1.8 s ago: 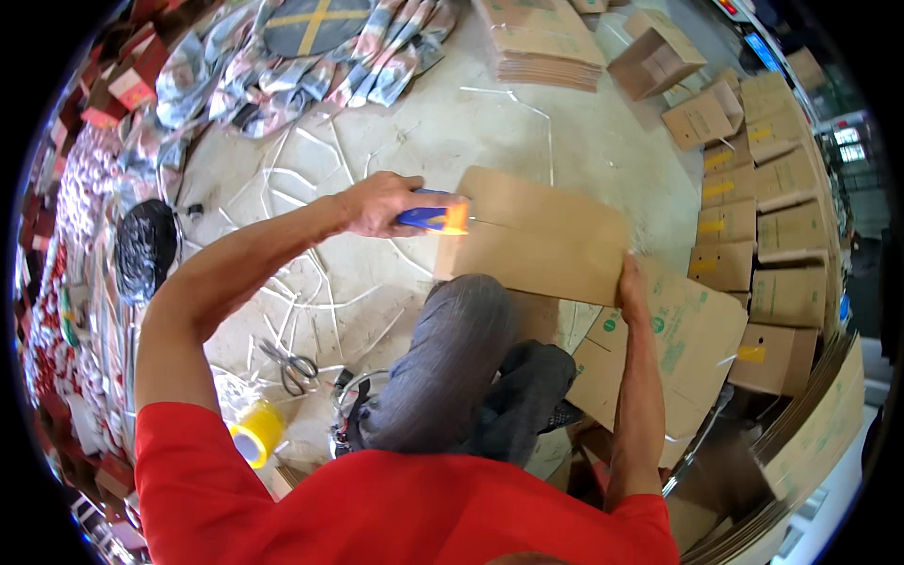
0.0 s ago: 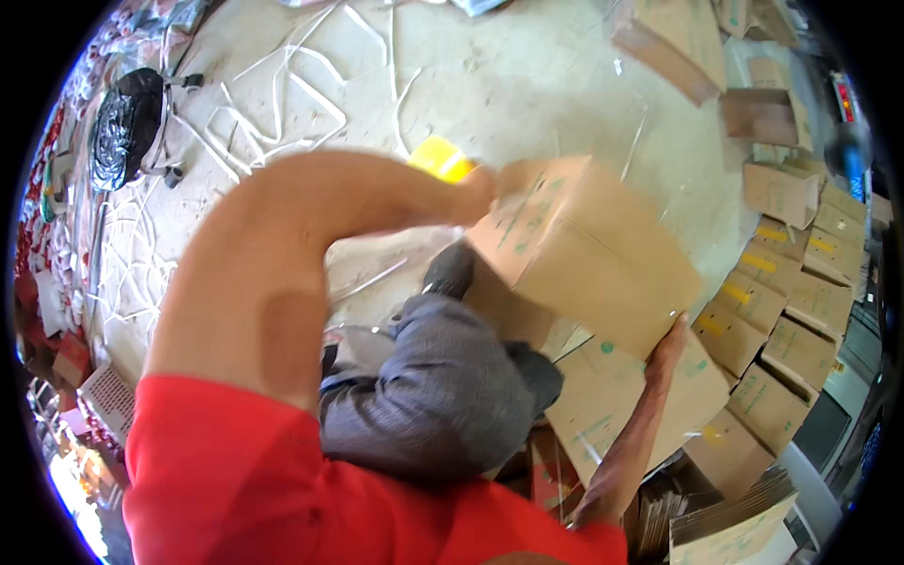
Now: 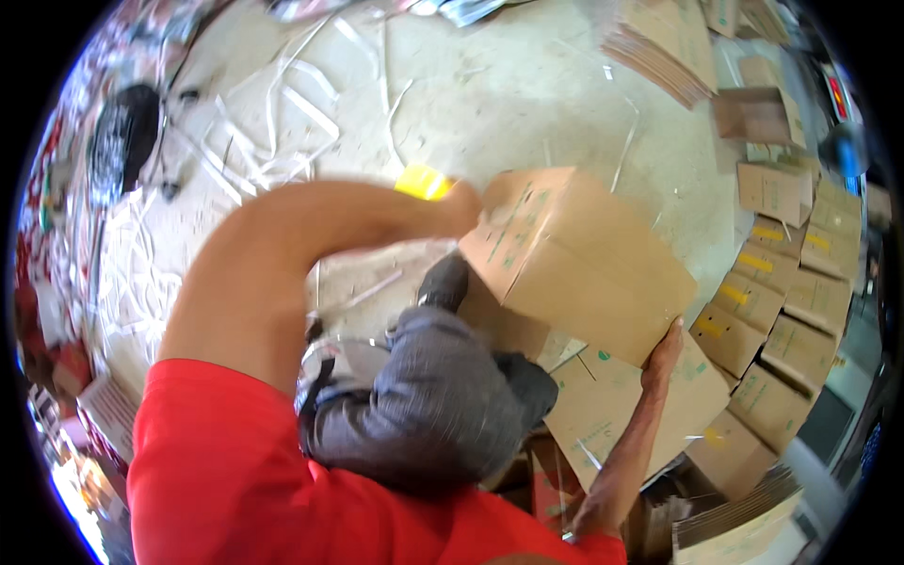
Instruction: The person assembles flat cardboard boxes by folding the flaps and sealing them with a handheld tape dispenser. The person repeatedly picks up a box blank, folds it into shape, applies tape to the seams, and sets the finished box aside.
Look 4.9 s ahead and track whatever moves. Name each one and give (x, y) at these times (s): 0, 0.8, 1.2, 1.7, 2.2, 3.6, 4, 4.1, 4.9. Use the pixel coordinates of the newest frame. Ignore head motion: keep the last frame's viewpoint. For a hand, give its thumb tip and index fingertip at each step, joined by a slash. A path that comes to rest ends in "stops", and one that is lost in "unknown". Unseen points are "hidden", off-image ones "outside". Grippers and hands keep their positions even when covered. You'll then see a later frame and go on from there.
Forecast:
blue and orange tape dispenser with yellow roll: (425, 185) (354, 227) (354, 235) stops
brown cardboard box with green print: (576, 261) (569, 263) (581, 269) (576, 272) (617, 289) hidden hidden hidden hidden
brown cardboard box with green print: (629, 407) (629, 407) (629, 407) (629, 407) (629, 407) (637, 401) (641, 385) (636, 387) (566, 305)
left hand: (451, 222)/(449, 219) (361, 254)/(369, 218) (544, 172)/(550, 139) (485, 196)/(482, 187) (566, 276)/(577, 243) (394, 253)/(404, 245) (392, 241)/(406, 251) (406, 259)/(412, 258) (634, 190)/(602, 103)
right hand: (692, 306)/(673, 298) (683, 314)/(666, 304) (683, 316)/(664, 308) (688, 320)/(669, 311) (640, 361)/(633, 350) (614, 440)/(639, 449) (643, 425)/(655, 424) (640, 430)/(654, 427) (593, 413)/(597, 393)

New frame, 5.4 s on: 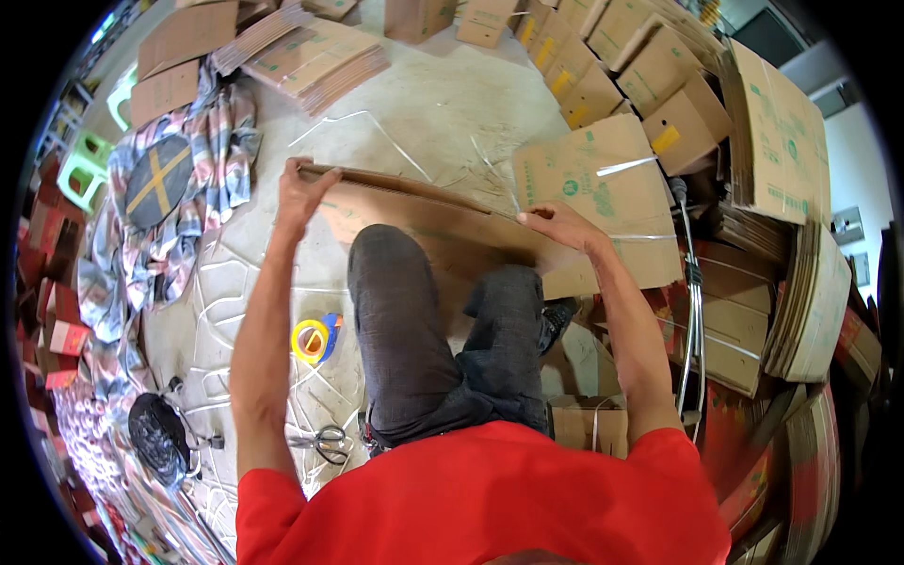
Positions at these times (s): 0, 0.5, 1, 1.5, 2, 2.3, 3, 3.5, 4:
brown cardboard box with green print: (431, 226) (416, 244) (439, 223) (402, 190) (397, 185) (425, 181) (420, 189) (420, 192) (408, 206)
left hand: (341, 173)/(313, 167) (319, 210)/(318, 210) (324, 215)/(313, 220) (308, 196)/(305, 191) (331, 173)/(327, 166) (354, 173)/(354, 166) (405, 203)/(379, 195) (385, 179)/(369, 171) (352, 218)/(330, 207)
right hand: (521, 221)/(527, 219) (535, 228)/(581, 217) (532, 193)/(566, 193) (501, 182)/(513, 174) (480, 173)/(487, 161) (459, 175)/(473, 156) (474, 165)/(468, 163) (470, 183)/(492, 175) (472, 191)/(480, 194)

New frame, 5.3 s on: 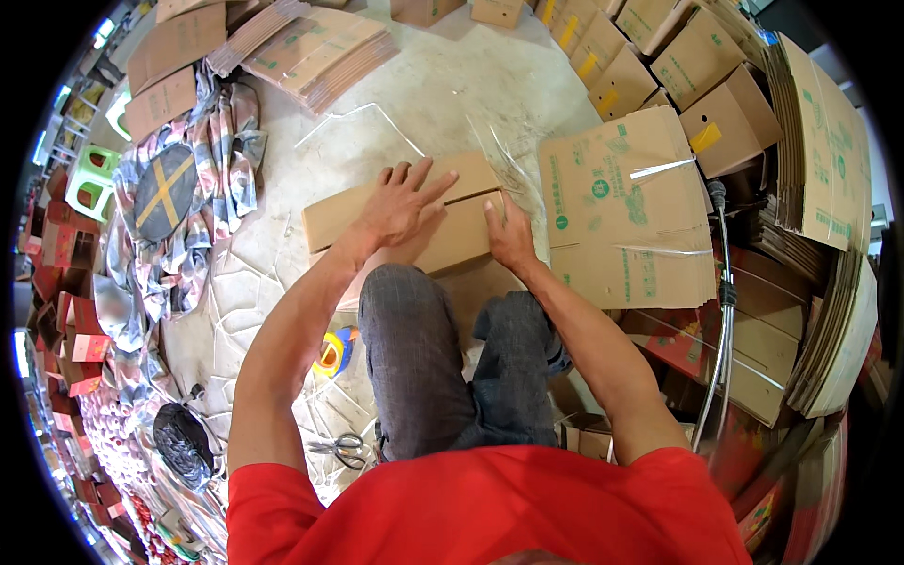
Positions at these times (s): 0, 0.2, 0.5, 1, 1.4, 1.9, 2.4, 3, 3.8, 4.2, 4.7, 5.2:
blue and orange tape dispenser with yellow roll: (333, 353) (333, 353) (333, 353) (333, 353) (320, 355) (326, 350) (283, 313) (397, 198) (425, 193) (415, 193) (430, 193) (431, 195)
brown cardboard box with green print: (410, 226) (412, 227) (406, 229) (414, 221) (408, 222) (404, 218) (388, 226) (387, 244) stops
left hand: (443, 204)/(457, 173) (435, 203)/(453, 176) (428, 208)/(447, 183) (425, 202)/(431, 175) (342, 341)/(328, 334) (341, 356)/(329, 348) (308, 323)/(277, 305) (399, 221)/(383, 183) (428, 214)/(414, 172) (423, 212)/(410, 169) (430, 213)/(437, 156) (409, 224)/(437, 180)
right hand: (490, 203)/(492, 187) (493, 205)/(496, 187) (492, 206)/(494, 190) (488, 183)/(488, 192) (493, 179)/(489, 191) (493, 175)/(492, 188) (469, 180)/(471, 191) (456, 186)/(457, 196) (462, 156)/(452, 187) (463, 169)/(455, 175) (465, 171)/(464, 184) (542, 163)/(547, 181)

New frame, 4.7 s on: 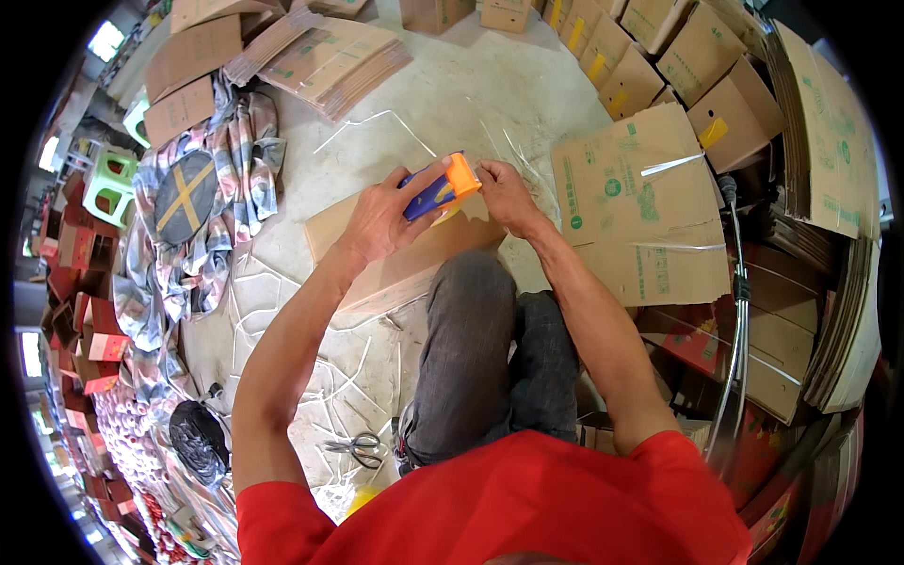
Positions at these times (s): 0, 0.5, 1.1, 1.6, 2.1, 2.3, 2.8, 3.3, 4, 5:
blue and orange tape dispenser with yellow roll: (441, 189) (442, 192) (447, 197) (446, 198) (443, 202) (441, 205) (443, 204) (453, 195) (312, 263) (318, 277)
brown cardboard box with green print: (403, 251) (403, 251) (403, 251) (403, 251) (403, 251) (403, 251) (394, 263) (403, 250) (400, 234) (429, 224)
left hand: (443, 211)/(447, 156) (422, 222)/(448, 179) (429, 224)/(452, 184) (428, 222)/(453, 185) (428, 223)/(453, 184) (428, 223)/(457, 183) (429, 222)/(452, 186) (445, 204)/(452, 197) (315, 260)/(323, 254) (344, 292)/(333, 250)
right hand: (476, 171)/(475, 184) (552, 163)/(558, 181) (539, 176)/(541, 192) (485, 215)/(486, 228) (488, 184)/(484, 183) (468, 159)/(445, 147) (456, 208)/(459, 197) (471, 190)/(473, 201) (474, 182)/(481, 203) (511, 157)/(513, 172)

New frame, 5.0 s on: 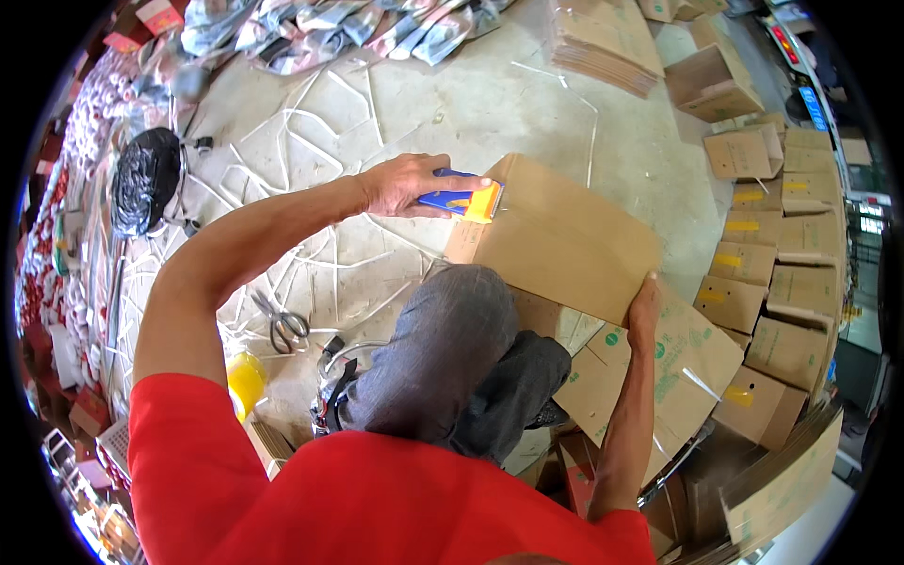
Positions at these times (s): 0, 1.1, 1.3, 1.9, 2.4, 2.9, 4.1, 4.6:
blue and orange tape dispenser with yellow roll: (463, 196) (411, 212) (398, 221) (366, 250) stops
brown cardboard box with green print: (554, 240) (549, 243) (546, 243) (574, 258) (576, 309) hidden hidden hidden
brown cardboard box with green print: (667, 379) (667, 379) (667, 379) (667, 379) (667, 379) (667, 379) (646, 282) (542, 269)
left hand: (447, 217)/(491, 184) (435, 238)/(443, 227) (403, 239)/(427, 218) (537, 197)/(532, 160) (523, 234)/(528, 218) unknown
right hand: (651, 273)/(633, 274) (659, 284)/(642, 285) (659, 280)/(641, 279) (676, 298)/(659, 293) (664, 338)/(656, 341) (658, 408)/(683, 415) (651, 381)/(659, 384) (594, 354)/(603, 345)

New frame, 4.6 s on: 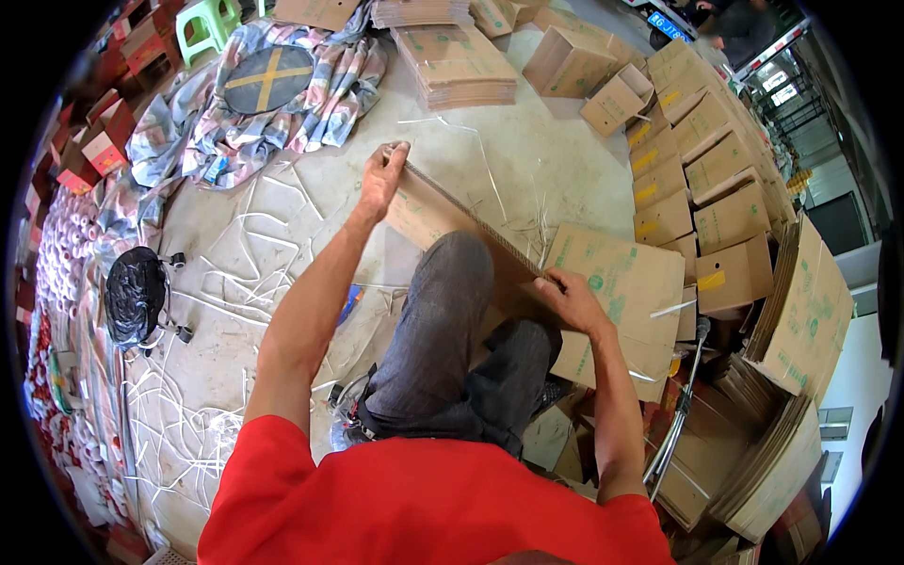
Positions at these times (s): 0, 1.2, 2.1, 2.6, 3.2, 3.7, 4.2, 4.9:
brown cardboard box with green print: (466, 247) (483, 259) (467, 222) (471, 206) (477, 217) (487, 209) (479, 220) (479, 217)
left hand: (405, 145)/(403, 149) (391, 205)/(377, 214) (381, 180)/(374, 169) (407, 153)/(404, 147) (465, 250)/(446, 241) (482, 225)/(469, 199) (473, 230)/(465, 209) (528, 188)/(552, 164)
right hand: (537, 288)/(544, 282) (597, 276)/(607, 276) (550, 244)/(560, 230) (491, 237)/(507, 218) (520, 210)/(511, 210) (578, 235)/(571, 232) (552, 263)/(548, 271) (522, 253)/(528, 251)

